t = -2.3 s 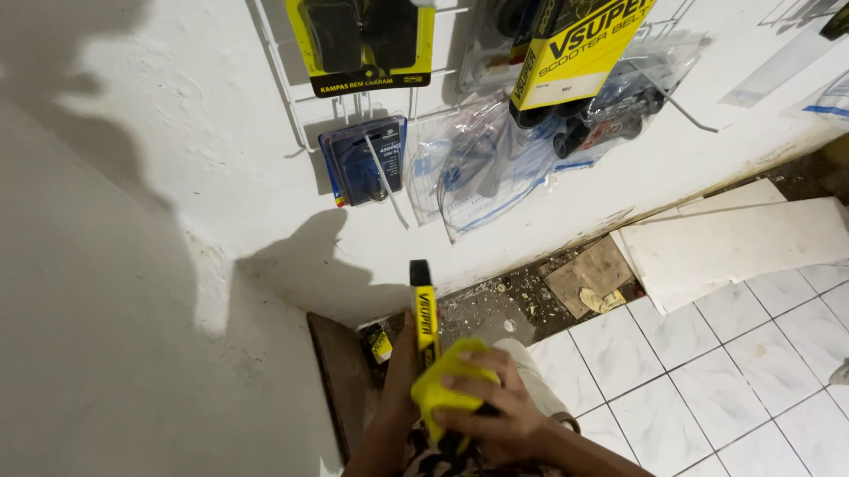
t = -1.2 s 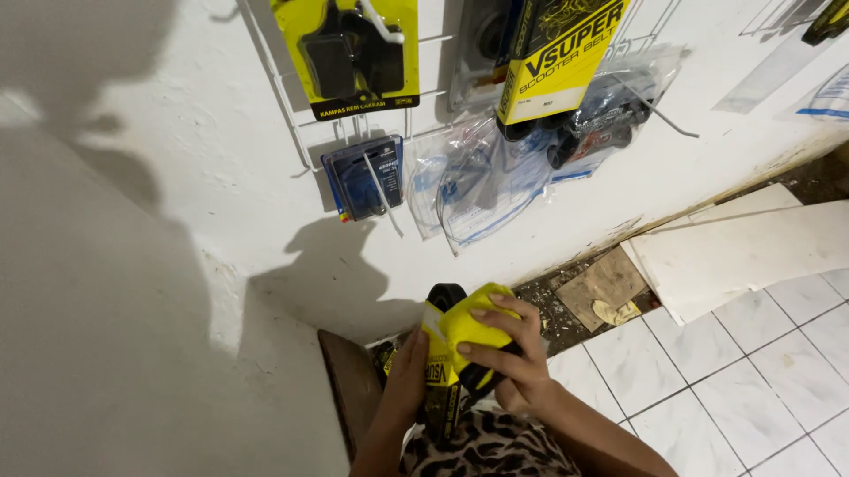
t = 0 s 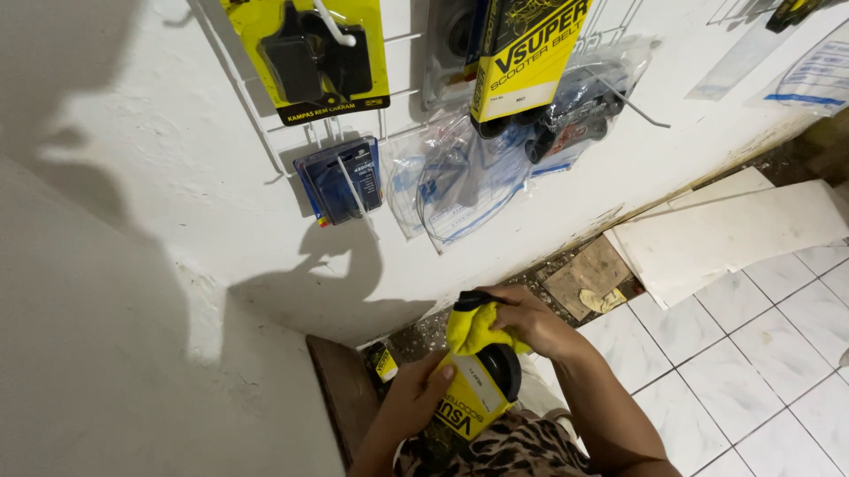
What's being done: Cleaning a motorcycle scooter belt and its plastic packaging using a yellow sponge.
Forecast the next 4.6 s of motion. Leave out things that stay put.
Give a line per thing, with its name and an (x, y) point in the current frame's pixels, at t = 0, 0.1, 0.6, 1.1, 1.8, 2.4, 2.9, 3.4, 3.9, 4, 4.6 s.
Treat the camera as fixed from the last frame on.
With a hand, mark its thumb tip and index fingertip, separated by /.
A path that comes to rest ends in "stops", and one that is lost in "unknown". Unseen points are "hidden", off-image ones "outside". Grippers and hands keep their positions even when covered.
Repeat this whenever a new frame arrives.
scooter belt in yellow and black sleeve: (462, 408) (462, 410) (463, 409) (462, 409) (442, 366) (423, 347) (420, 352) (426, 340) (414, 340) stops
yellow and black cleaning sponge cloth: (479, 325) (478, 324) (483, 314) (510, 325) (496, 320) (461, 417) (451, 419) (450, 370) (445, 425) (440, 415) (433, 398)
left hand: (448, 371)/(458, 365) (450, 372)/(460, 366) (451, 374)/(462, 355) (450, 370)/(456, 373) (415, 341)/(431, 335) (392, 335)/(421, 333) (397, 333)/(435, 343) (401, 329)/(435, 335) (390, 325)/(427, 334) stops
right hand: (497, 325)/(469, 320) (494, 323)/(469, 320) (502, 322)/(469, 297) (517, 337)/(496, 307) (494, 342)/(487, 306) (464, 442)/(447, 421) (450, 441)/(438, 420) (456, 392)/(438, 366) (447, 438)/(423, 421) (447, 440)/(421, 417) (426, 409)/(419, 401)

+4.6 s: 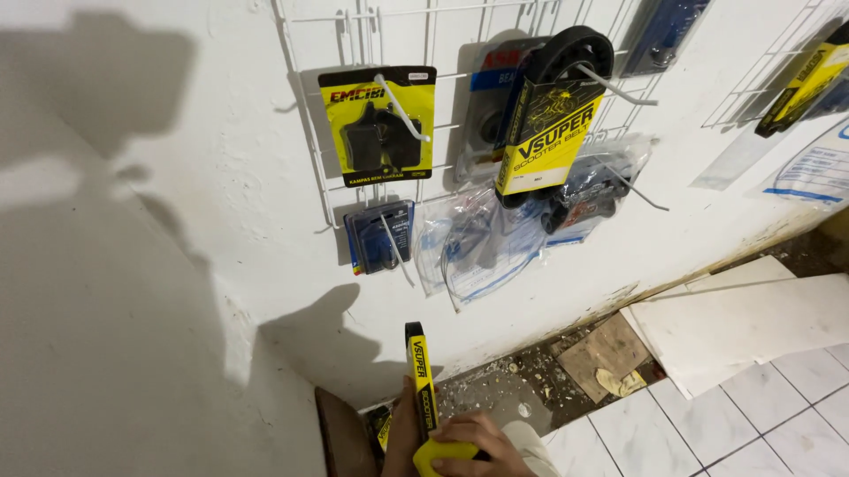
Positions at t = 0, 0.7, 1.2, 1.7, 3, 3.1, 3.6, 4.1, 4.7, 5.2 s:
scooter belt in yellow and black sleeve: (424, 395) (422, 392) (422, 387) (420, 389) (434, 406) (436, 406) (446, 415) (426, 379) (437, 376) (401, 366)
yellow and black cleaning sponge cloth: (444, 460) (443, 454) (438, 464) (435, 461) outside outside outside (448, 453) (464, 407) (422, 430)
left hand: (405, 383)/(437, 397) (402, 386)/(426, 401) (403, 378)/(421, 362) (402, 374)/(424, 364) (416, 390)/(436, 405) (419, 390)/(441, 403) (429, 397)/(450, 388) (409, 367)/(428, 354) (421, 370)/(419, 345) (392, 361)/(407, 346)
right hand: (436, 472)/(431, 462) (435, 468)/(431, 459) outside/(432, 450) (427, 476)/(421, 469) outside outside outside (436, 466)/(434, 461) (449, 405)/(453, 395) (423, 440)/(418, 431)

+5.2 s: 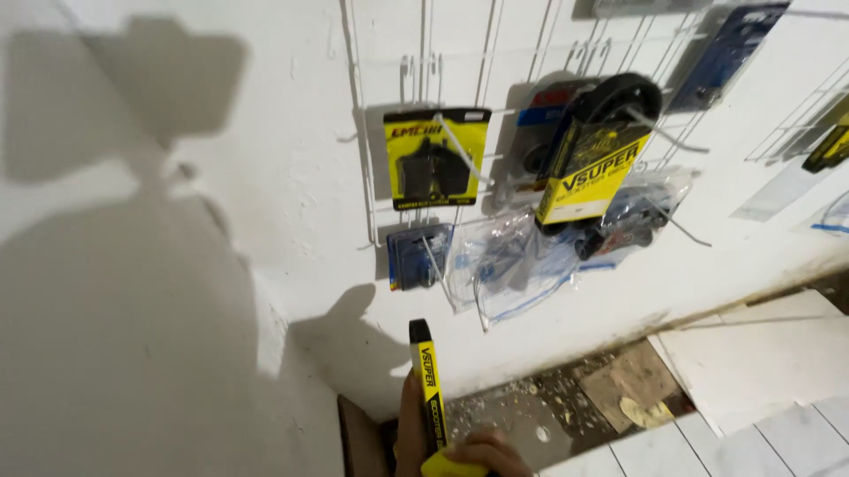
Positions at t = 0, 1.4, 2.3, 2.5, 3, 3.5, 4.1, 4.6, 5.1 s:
scooter belt in yellow and black sleeve: (430, 394) (504, 476) outside (507, 471) (507, 464) (505, 454) outside outside outside
yellow and black cleaning sponge cloth: (452, 465) (550, 383) (570, 401) (571, 401) (584, 442) (577, 438) (560, 410) (540, 425) (571, 414)
left hand: (421, 388)/(437, 373) (496, 463)/(492, 413) (496, 462)/(491, 420) (493, 456)/(490, 419) (492, 445)/(490, 410) (491, 443)/(486, 405) outside/(515, 431) outside/(525, 461) outside/(513, 433)
right hand: (453, 476)/(448, 466) (553, 400)/(538, 372) (577, 415)/(561, 390) (575, 415)/(563, 383) (572, 454)/(582, 424) (568, 454)/(575, 410) (568, 422)/(545, 395) (549, 436)/(528, 423) (577, 425)/(552, 396)

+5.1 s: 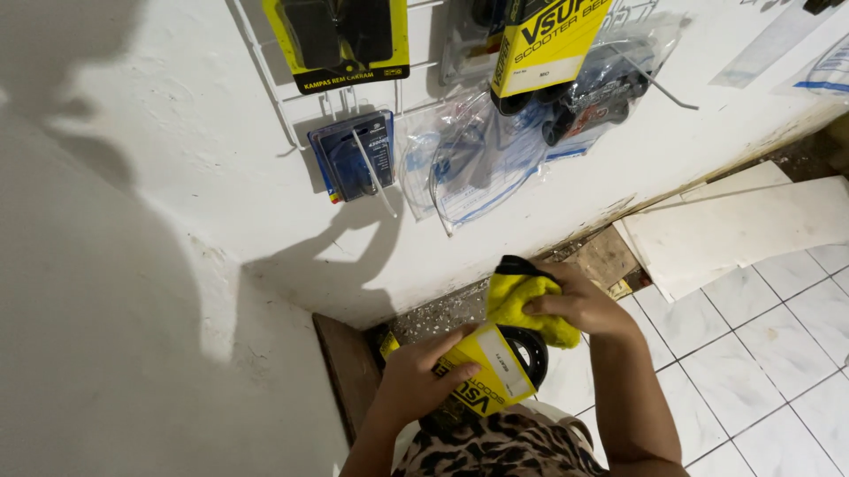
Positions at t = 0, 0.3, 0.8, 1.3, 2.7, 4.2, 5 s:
scooter belt in yellow and black sleeve: (480, 379) (475, 376) (463, 349) (439, 330) (423, 311) (438, 318) (449, 336)
yellow and black cleaning sponge cloth: (528, 301) (534, 303) (532, 302) (532, 295) (450, 354) (473, 336) (452, 372)
left hand: (474, 371)/(470, 326) (469, 365)/(464, 319) (447, 337)/(443, 304) (419, 319)/(434, 301) (390, 328)/(423, 306) (400, 330)/(440, 313) (433, 356)/(450, 341)
right hand: (534, 310)/(509, 286) (542, 312)/(517, 283) (533, 318)/(525, 273) (525, 312)/(532, 264) (450, 379)/(446, 350) (469, 357)/(468, 328) (447, 389)/(443, 349)

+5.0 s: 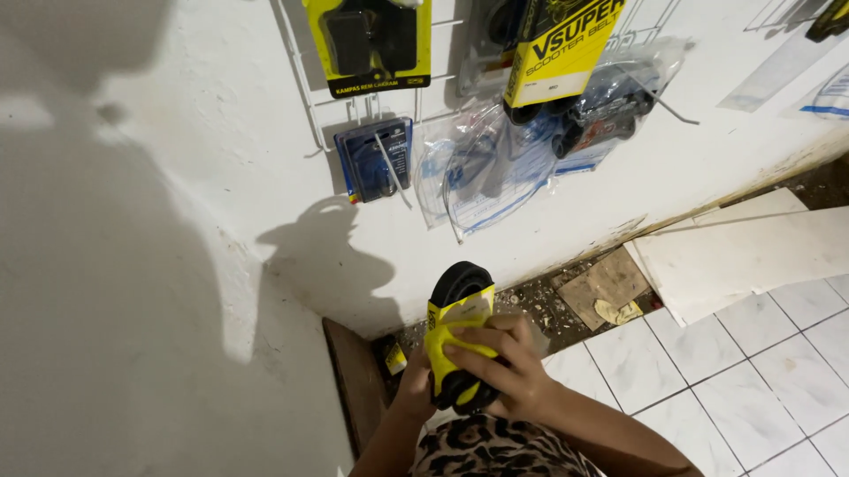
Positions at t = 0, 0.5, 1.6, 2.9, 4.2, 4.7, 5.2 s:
scooter belt in yellow and black sleeve: (460, 337) (462, 340) (464, 346) (435, 329) (448, 331) (457, 333) (463, 330)
yellow and black cleaning sponge cloth: (463, 363) (494, 317) (496, 331) (473, 343) (491, 324) (507, 300) (507, 316)
left hand: (445, 354)/(462, 342) (441, 355)/(454, 329) (444, 365)/(463, 351) (397, 336)/(431, 324) (408, 335)/(439, 325) (416, 333)/(446, 325) (418, 327)/(450, 322)
right hand: (458, 379)/(455, 341) (482, 330)/(489, 296) (489, 343)/(496, 311) (467, 352)/(469, 324) (487, 332)/(491, 301) (498, 320)/(502, 292) (508, 335)/(501, 303)

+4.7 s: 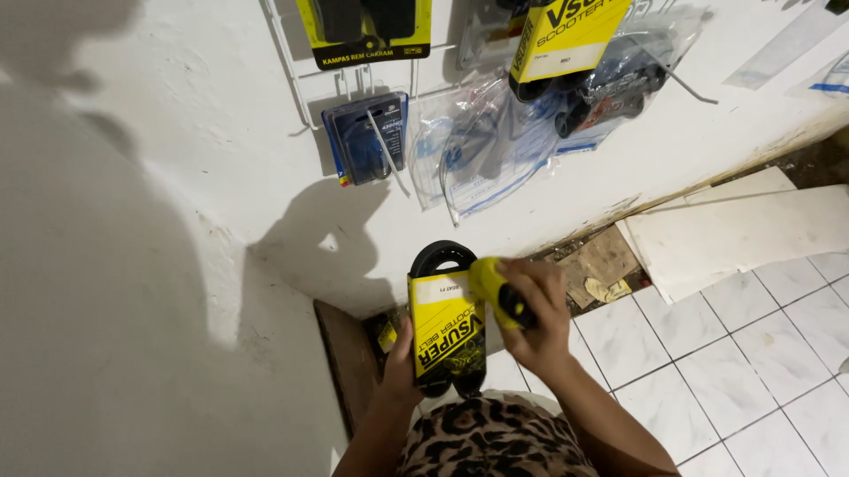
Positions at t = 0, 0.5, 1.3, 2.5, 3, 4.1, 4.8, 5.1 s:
scooter belt in yellow and black sleeve: (447, 322) (453, 319) (431, 318) (430, 311) (449, 311) (452, 321) stops
yellow and black cleaning sponge cloth: (500, 293) (500, 310) (487, 334) (464, 359) (470, 329) (450, 376) (442, 363) (468, 325)
left hand: (405, 322)/(436, 313) (407, 316)/(440, 311) (388, 320)/(415, 310) (398, 322)/(430, 301) (427, 327)/(435, 302) (425, 337)/(430, 313) (425, 337)/(444, 326) (418, 322)/(448, 320)
right hand: (490, 313)/(495, 284) (501, 329)/(493, 296) (478, 349)/(477, 317) (448, 368)/(447, 346) (458, 348)/(455, 325) (440, 399)/(435, 362) (434, 371)/(432, 343) (453, 343)/(458, 308)

